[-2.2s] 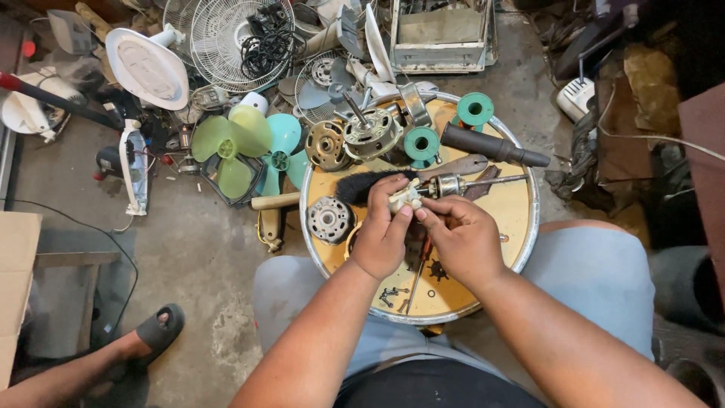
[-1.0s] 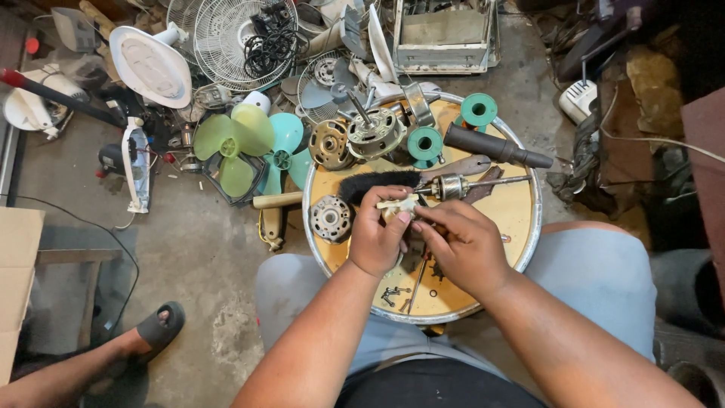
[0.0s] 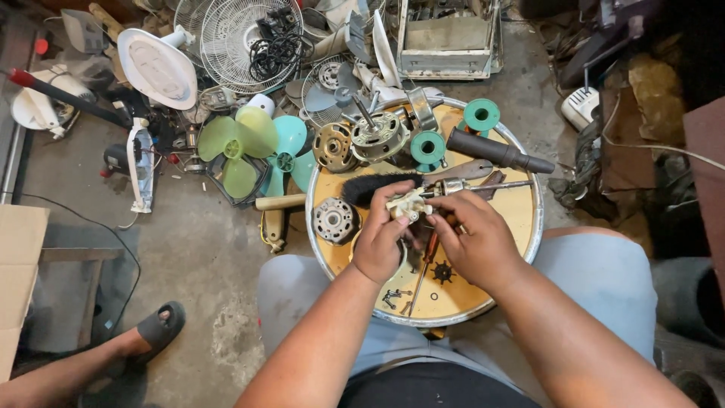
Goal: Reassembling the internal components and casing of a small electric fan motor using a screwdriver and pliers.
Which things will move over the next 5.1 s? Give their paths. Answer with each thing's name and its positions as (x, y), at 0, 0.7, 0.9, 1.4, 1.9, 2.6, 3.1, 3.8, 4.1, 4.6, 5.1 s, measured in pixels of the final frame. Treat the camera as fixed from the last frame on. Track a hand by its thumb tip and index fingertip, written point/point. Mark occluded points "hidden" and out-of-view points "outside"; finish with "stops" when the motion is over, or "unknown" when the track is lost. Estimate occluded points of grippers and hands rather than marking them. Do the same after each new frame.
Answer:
cream plastic fan gearbox housing: (409, 205) (415, 207) (416, 207) (417, 210) (415, 210) (422, 205) (420, 210) (427, 214) (427, 213) (429, 214) (436, 216)
left hand: (403, 217)/(407, 191) (420, 218)/(418, 191) (421, 217)/(420, 190) (431, 228)/(421, 191) (417, 220)/(420, 192) (418, 210)/(426, 191) (424, 209)/(432, 195) (429, 213)/(435, 198) (427, 213)/(434, 197) (428, 209)/(432, 199) (423, 217)/(434, 203)
right hand: (436, 214)/(428, 198) (437, 219)/(438, 203) (439, 220)/(440, 205) (437, 222)/(436, 211) (435, 227)/(434, 212) (429, 220)/(434, 213) (429, 225)/(428, 210) (446, 217)/(436, 204) (440, 220)/(433, 203) (443, 223)/(441, 207) (454, 220)/(454, 209)

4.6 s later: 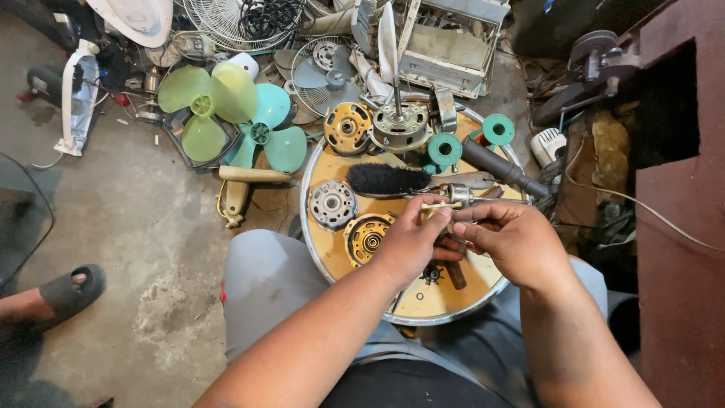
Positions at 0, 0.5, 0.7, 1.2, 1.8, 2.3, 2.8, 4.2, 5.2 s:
cream plastic fan gearbox housing: (444, 216) (449, 220) (450, 220) (450, 223) (451, 227) (448, 222) (447, 222) (426, 203) (425, 208)
long screwdriver with clear and red handle: hidden hidden hidden hidden hidden hidden hidden (531, 200) (508, 187)
left hand: (448, 211)/(447, 202) (444, 218)/(452, 207) (449, 218)/(456, 206) (453, 223)/(457, 205) (455, 225)/(461, 206) (452, 219)/(454, 208) (444, 218)/(451, 208) (420, 197)/(427, 190) (421, 201)/(425, 195)
right hand: (458, 227)/(456, 211) (464, 227)/(463, 216) (465, 231)/(462, 221) (469, 237)/(465, 225) (469, 240)/(466, 227) (465, 229)/(463, 224) (466, 224)/(462, 218) (568, 193)/(605, 158) (556, 172)/(600, 128)

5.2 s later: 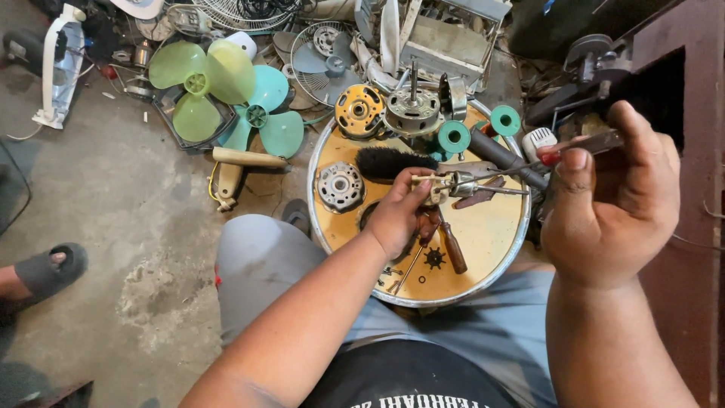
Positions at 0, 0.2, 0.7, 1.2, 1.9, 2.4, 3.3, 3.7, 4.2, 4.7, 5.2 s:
long screwdriver with clear and red handle: (530, 164) (529, 164) (525, 163) (515, 167) (499, 165) (490, 172) (490, 168) (503, 173) (509, 173) (497, 168) (501, 161)
right hand: (579, 151)/(624, 110) (579, 151)/(621, 112) (579, 145)/(609, 107) (562, 157)/(577, 122) (525, 156)/(531, 123) (505, 154)/(522, 127) (498, 145)/(526, 132) (514, 151)/(547, 132) (533, 152)/(556, 143) (520, 158)/(532, 141) (528, 144)/(546, 122)

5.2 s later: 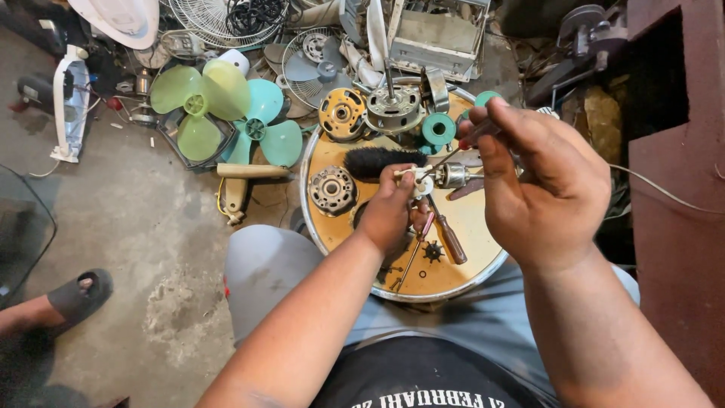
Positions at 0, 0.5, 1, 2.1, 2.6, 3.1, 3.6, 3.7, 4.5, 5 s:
long screwdriver with clear and red handle: (457, 151) (451, 158) (471, 159) (463, 161) (459, 166) (460, 157) (478, 157) (496, 157) (496, 189) (479, 195)
left hand: (409, 173)/(416, 172) (410, 172)/(416, 173) (411, 175)/(418, 176) (413, 176)/(417, 174) (411, 176)/(419, 172) (411, 175)/(418, 173) (410, 178)/(418, 173) (413, 178)/(420, 174) (419, 208)/(403, 172) (433, 206)/(394, 176)
right hand: (482, 131)/(491, 108) (477, 152)/(477, 139) (488, 136)/(513, 140) (478, 146)/(505, 147) (469, 160)/(493, 164) (478, 150)/(496, 142) (513, 138)/(536, 142) (547, 132)/(574, 135) (535, 183)/(544, 185) (505, 189)/(516, 190)

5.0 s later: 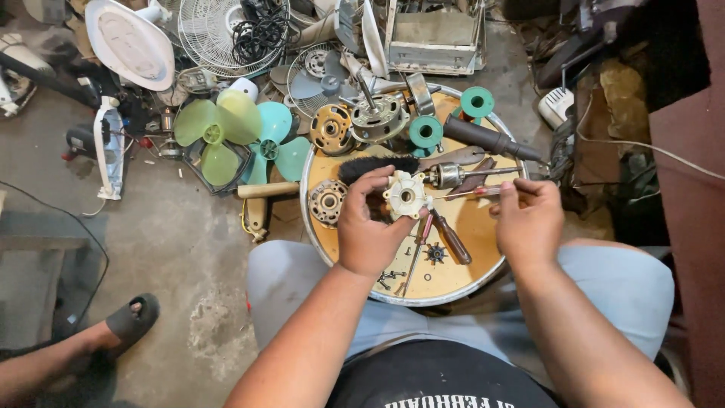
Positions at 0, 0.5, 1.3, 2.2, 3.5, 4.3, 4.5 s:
cream plastic fan gearbox housing: (406, 195) (413, 188) (427, 198) (427, 188) (423, 200) (420, 199) (412, 202)
left hand: (424, 210)/(382, 185) (436, 210)/(393, 176) (404, 190)/(401, 184) (401, 182)/(398, 191) (404, 187)/(399, 197) (400, 183)/(399, 204) (385, 181)/(395, 206)
right hand: (506, 183)/(519, 183) (437, 208)/(434, 178) (453, 202)/(447, 183) (450, 198)/(445, 183) (444, 202)/(454, 190) (441, 201)/(443, 187) (437, 206)/(441, 193)

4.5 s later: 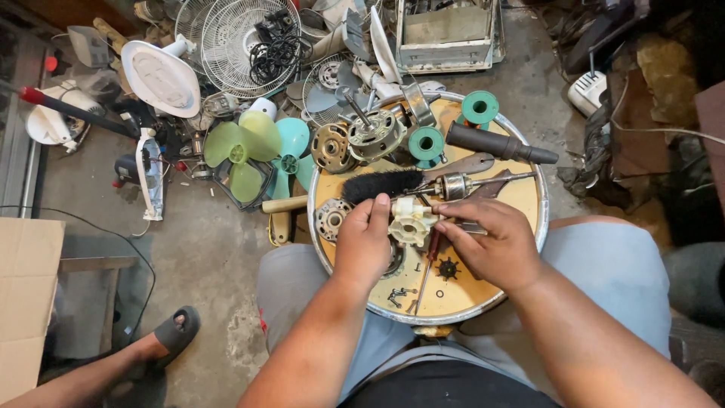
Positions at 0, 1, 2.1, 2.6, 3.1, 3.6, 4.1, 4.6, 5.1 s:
cream plastic fan gearbox housing: (411, 221) (414, 223) (369, 197) (365, 186) (355, 187) (358, 186) (364, 184) stops
long screwdriver with clear and red handle: hidden hidden (448, 228) (448, 223) (476, 215) (463, 219) (470, 213) (464, 217) (464, 225)
left hand: (382, 200)/(396, 224) (384, 196)/(400, 228) (399, 204)/(358, 189) (374, 188)/(357, 166) (364, 181)/(357, 168) (370, 179)/(358, 169) (375, 181)/(357, 172) (362, 178)/(358, 171) (357, 179)/(352, 166)
right hand: (437, 224)/(438, 211) (441, 230)/(437, 208) (463, 210)/(458, 197) (462, 233)/(460, 220) (502, 224)/(501, 217) (486, 232)/(486, 223) (488, 225)/(486, 220) (489, 228)/(472, 215) (478, 234)/(473, 225)

